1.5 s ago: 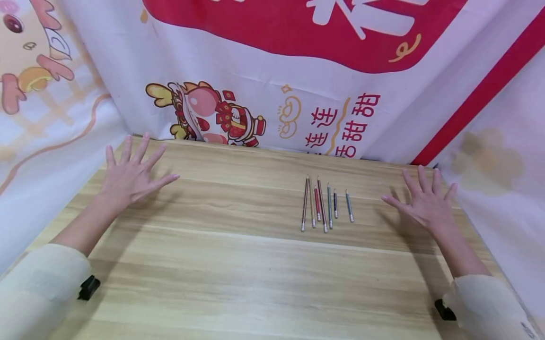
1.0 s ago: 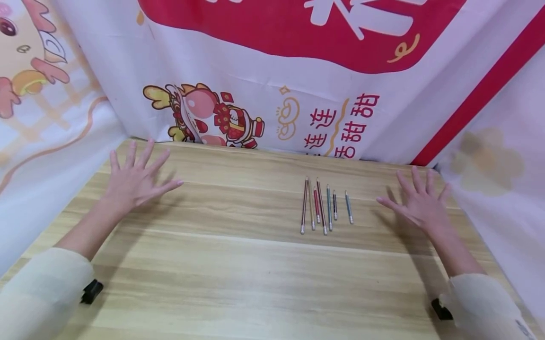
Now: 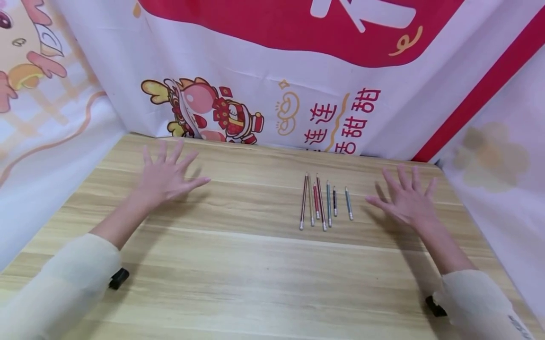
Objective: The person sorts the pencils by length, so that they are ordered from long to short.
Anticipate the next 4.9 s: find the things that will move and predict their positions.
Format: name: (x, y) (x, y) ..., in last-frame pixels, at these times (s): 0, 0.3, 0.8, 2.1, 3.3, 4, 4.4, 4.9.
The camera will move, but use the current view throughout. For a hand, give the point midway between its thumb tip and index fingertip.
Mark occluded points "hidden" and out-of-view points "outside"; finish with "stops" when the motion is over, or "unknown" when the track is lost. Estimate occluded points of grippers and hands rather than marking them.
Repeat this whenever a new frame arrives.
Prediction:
long dark red striped pencil: (303, 201) (303, 201) (303, 201) (303, 201) (303, 200) (283, 191) (276, 189) (271, 190)
left hand: (199, 164) (213, 167) (225, 169) (281, 189) (300, 196) (275, 196) (268, 195) (265, 196)
right hand: (371, 182) (368, 184) (362, 186) (349, 189) (335, 196) (329, 203) (327, 207) (324, 208)

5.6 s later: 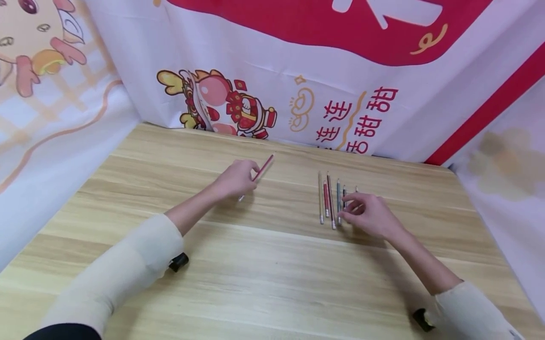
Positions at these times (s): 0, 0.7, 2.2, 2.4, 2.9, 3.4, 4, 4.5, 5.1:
long dark red striped pencil: (256, 178) (235, 172) (200, 175) stops
long dark red striped pencil: (330, 199) (330, 199) (330, 199) (332, 197) (333, 198) (336, 199) (334, 192) (332, 182) (310, 186)
left hand: (254, 178) (231, 174) (198, 175) (197, 176) stops
right hand: (337, 209) (337, 212) (329, 218) (328, 219) (330, 218) (330, 217) (329, 207) (323, 201) (305, 205)

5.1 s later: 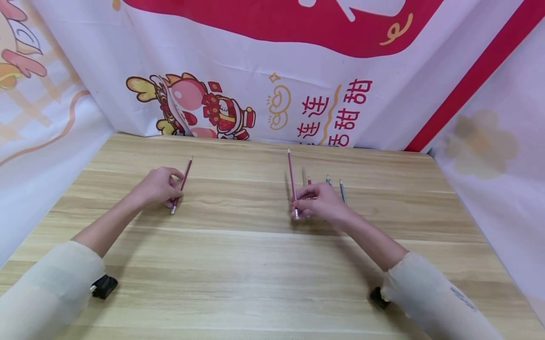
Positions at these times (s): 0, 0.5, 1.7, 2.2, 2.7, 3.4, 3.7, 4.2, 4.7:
long dark red striped pencil: (293, 184) (280, 185) (257, 182) (247, 182) (236, 184) (227, 184) (223, 185) (216, 186) (212, 187)
right hand: (289, 203) (279, 198) (255, 189) (245, 189) (234, 191) (223, 191) (220, 192) (212, 192) (207, 192)

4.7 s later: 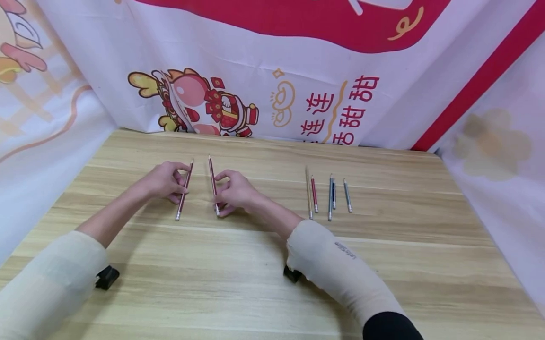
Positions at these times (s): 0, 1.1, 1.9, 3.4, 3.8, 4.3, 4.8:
long dark red striped pencil: (214, 185) (204, 186) (204, 186) (204, 185) (205, 185) (204, 186) (202, 188)
right hand: (209, 190) (199, 190) (197, 190) (197, 191) (196, 192) stops

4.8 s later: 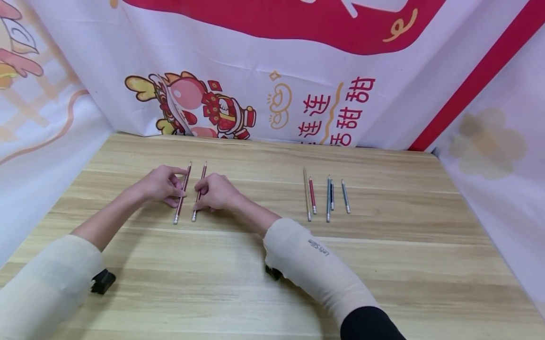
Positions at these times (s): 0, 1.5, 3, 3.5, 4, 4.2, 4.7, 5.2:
left hand: (183, 183) (183, 183) (188, 179) (201, 180) (215, 181) (221, 181) (236, 183) (251, 185)
right hand: (190, 197) (191, 195) (208, 192) (220, 191) (234, 190) (240, 190) (255, 189) (269, 187)

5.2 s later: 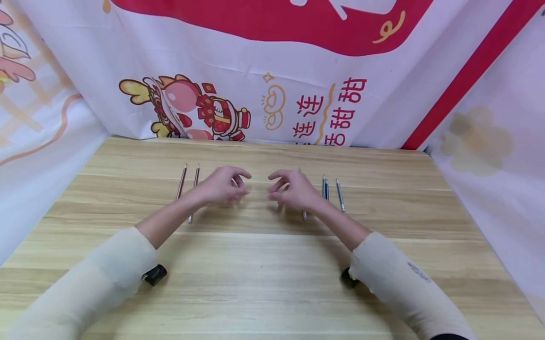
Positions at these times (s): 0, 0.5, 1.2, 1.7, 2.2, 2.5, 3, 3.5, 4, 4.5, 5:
yellow pencil: (304, 212) (304, 212) (304, 212) (304, 212) (304, 212) (292, 193) (284, 190) (266, 187) (259, 187) (254, 188) (246, 186)
long blue pencil: (324, 192) (324, 192) (324, 192) (324, 192) (324, 192) (324, 192) (324, 192) (312, 197) (311, 197) (312, 199) (305, 197)
left hand: (246, 185) (262, 186) (285, 188) (293, 186) (296, 186) (296, 190) (287, 190) (270, 188) (264, 188) (260, 181) (252, 181)
right hand: (265, 187) (280, 188) (302, 189) (313, 192) (318, 195) (319, 196) (318, 200) (314, 204) (313, 205) (314, 206) (317, 208)

